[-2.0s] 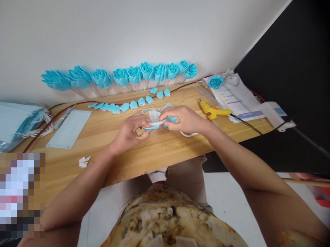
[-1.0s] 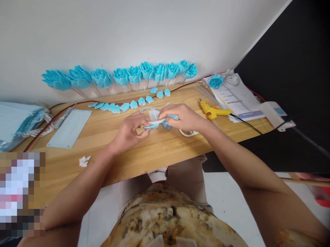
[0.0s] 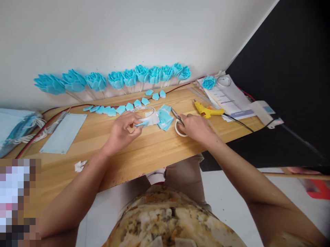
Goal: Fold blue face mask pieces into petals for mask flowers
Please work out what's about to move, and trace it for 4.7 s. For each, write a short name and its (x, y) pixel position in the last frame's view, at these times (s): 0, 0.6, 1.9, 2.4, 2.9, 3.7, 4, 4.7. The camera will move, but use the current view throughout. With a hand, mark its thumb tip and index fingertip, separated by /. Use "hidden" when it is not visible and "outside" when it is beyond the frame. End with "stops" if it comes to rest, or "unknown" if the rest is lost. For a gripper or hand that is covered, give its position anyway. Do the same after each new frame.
blue folded mask petal: (142, 123) (137, 117) (138, 119) (140, 120) (140, 119) (136, 116) (135, 118) (132, 112)
white tape roll: (145, 114) (141, 110) (143, 112) (144, 112) (145, 111) (138, 110) (144, 108) (132, 128)
white-handled scissors: (180, 123) (181, 136) (164, 122) (162, 120) (162, 120) (169, 142) stops
left hand: (143, 125)/(140, 129) (140, 118)/(133, 122) (141, 119)/(135, 123) (143, 121)/(137, 123) (141, 121)/(137, 123) (137, 117)/(133, 120) (137, 118)/(132, 123) (132, 111)/(129, 117)
right hand: (181, 124)/(184, 120) (180, 144)/(169, 129) (159, 129)/(159, 113) (158, 127)/(158, 112) (159, 125)/(158, 113) (172, 145)/(163, 139) (166, 112)/(159, 109) (154, 128)/(152, 132)

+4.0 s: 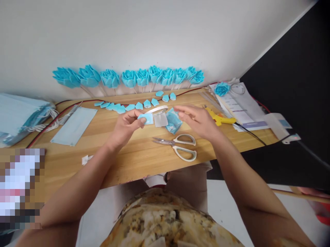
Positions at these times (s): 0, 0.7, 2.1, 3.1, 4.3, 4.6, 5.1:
blue folded mask petal: (147, 119) (142, 112) (153, 125) (152, 126) (152, 120) stops
white tape roll: (156, 110) (145, 128) stops
left hand: (149, 119)/(142, 124) (142, 111)/(139, 116) (155, 126)/(149, 129) (154, 126)/(150, 129) (150, 120)/(148, 120) (155, 122)/(151, 124) (152, 122)/(148, 126)
right hand: (178, 115)/(170, 111) (162, 131)/(159, 133) (168, 125)/(164, 127) (160, 127)/(155, 128) (153, 121)/(146, 114) (153, 119)/(147, 110) (154, 121)/(149, 112)

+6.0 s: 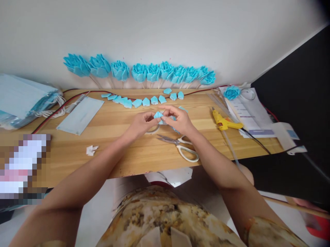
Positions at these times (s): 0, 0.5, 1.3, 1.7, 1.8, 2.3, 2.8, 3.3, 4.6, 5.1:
blue folded mask petal: (159, 117) (156, 114) (158, 114) (154, 110) (153, 108) (151, 114) (145, 128) (147, 124) (146, 134) (153, 132)
white tape roll: (151, 126) (151, 126) (151, 126) (151, 126) (151, 126) (151, 126) (151, 126) (151, 126) (151, 126) (162, 128)
left hand: (162, 118)/(157, 121) (158, 116)/(152, 119) (160, 116)/(154, 120) (155, 110)/(150, 118) (154, 107)/(149, 115) (154, 115)/(150, 110) (148, 128)/(145, 130) (151, 124)/(146, 128) (147, 132)/(144, 137) (155, 130)/(150, 135)
right hand: (162, 117)/(157, 108) (188, 92)/(181, 89) (191, 90)/(182, 92) (186, 92)/(179, 96) (186, 92)/(179, 96) (187, 97)/(180, 98) (183, 141)/(178, 138) (174, 138)/(169, 136) (191, 150)/(183, 142) (169, 125)/(163, 121)

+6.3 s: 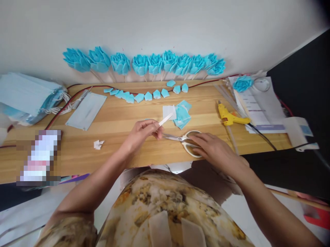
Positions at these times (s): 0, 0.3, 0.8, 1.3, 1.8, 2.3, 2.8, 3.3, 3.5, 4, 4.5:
white tape roll: (164, 121) (160, 122) (163, 121) (165, 120) (170, 125) (157, 121) (131, 110) stops
white-handled scissors: (186, 141) (186, 145) (196, 150) (190, 145) (185, 140) (184, 143) (188, 142) (192, 138) (184, 135) stops
small white tape piece: hidden hidden hidden hidden (166, 132) (164, 134) (170, 136) (173, 134) hidden hidden hidden
left hand: (162, 124)/(162, 133) (157, 122)/(158, 133) (161, 123)/(161, 133) (162, 126)/(164, 136) (168, 133)/(167, 142) (156, 129)/(157, 135) (133, 118)/(135, 118) (166, 145)/(168, 145) (172, 156)/(173, 157) (139, 124)/(141, 127) (142, 120)/(141, 125)
right hand: (195, 147)/(188, 139) (190, 150)/(187, 141) (205, 160)/(176, 150) (194, 155)/(171, 149) (192, 144)/(169, 148) (179, 154)/(166, 151) (187, 145)/(183, 141) (191, 135)/(193, 142) (192, 131)/(197, 136) (176, 134)/(174, 135) (177, 131)/(175, 135)

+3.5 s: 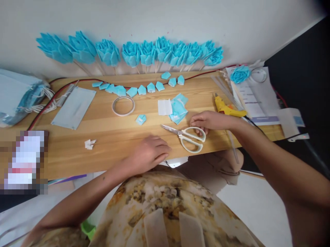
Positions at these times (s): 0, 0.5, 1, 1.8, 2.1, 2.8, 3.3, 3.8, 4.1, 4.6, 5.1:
blue folded mask petal: (141, 119) (141, 119) (141, 119) (141, 119) (142, 121) (147, 112) (143, 111) stops
small white tape piece: hidden hidden hidden (162, 113) (150, 106) (156, 106) (151, 108) hidden hidden hidden hidden
left hand: (169, 153)/(170, 154) (133, 120)/(135, 124) (136, 117)/(135, 121) (137, 113)/(136, 118) (139, 116)/(139, 119) (149, 111)/(148, 115) (148, 114)/(142, 121) (149, 116)/(142, 122) (149, 115)/(142, 121) (148, 112)/(144, 120) (148, 112)/(145, 120)
right hand: (189, 125)/(194, 131) (173, 130)/(170, 131) (173, 127)/(171, 131) (164, 112)/(160, 114) (151, 104)/(147, 107) (156, 102)/(149, 111) (154, 105)/(150, 108) (154, 109)/(147, 110) (153, 110)/(147, 111) stops

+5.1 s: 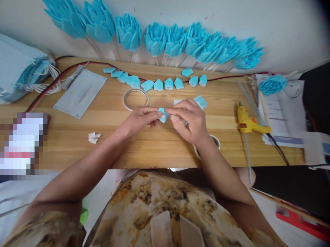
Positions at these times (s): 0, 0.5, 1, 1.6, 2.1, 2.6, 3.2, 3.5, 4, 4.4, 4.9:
blue folded mask petal: (163, 115) (166, 112) (166, 115) (164, 112) (168, 114) (167, 114) (168, 114) (164, 107) (163, 104) (164, 105) (162, 103)
white-handled scissors: (203, 142) (203, 142) (203, 142) (203, 142) (203, 142) (203, 142) (203, 142) (203, 142) (204, 151) (219, 116) (226, 113)
small white tape piece: hidden (170, 111) (169, 114) (168, 114) (170, 115) (167, 116) (170, 114) (166, 108) (165, 105) (166, 106) (164, 102)
left hand: (166, 114)/(160, 121) (170, 113)/(162, 121) (170, 111)/(161, 121) (168, 117)/(157, 120) (168, 115)/(162, 117) (167, 115)/(160, 119) (168, 116)/(162, 119) (165, 109)/(158, 113) (165, 108)/(156, 108) (164, 107)/(157, 110) (163, 105)/(157, 109)
right hand: (172, 115)/(163, 112) (169, 113)/(164, 98) (166, 117)/(162, 101) (172, 110)/(165, 98) (173, 108)/(167, 99) (165, 116)/(161, 101) (174, 103)/(168, 97) (204, 114)/(197, 104) (213, 157)/(209, 143) (222, 119)/(226, 111) (163, 106)/(169, 112)

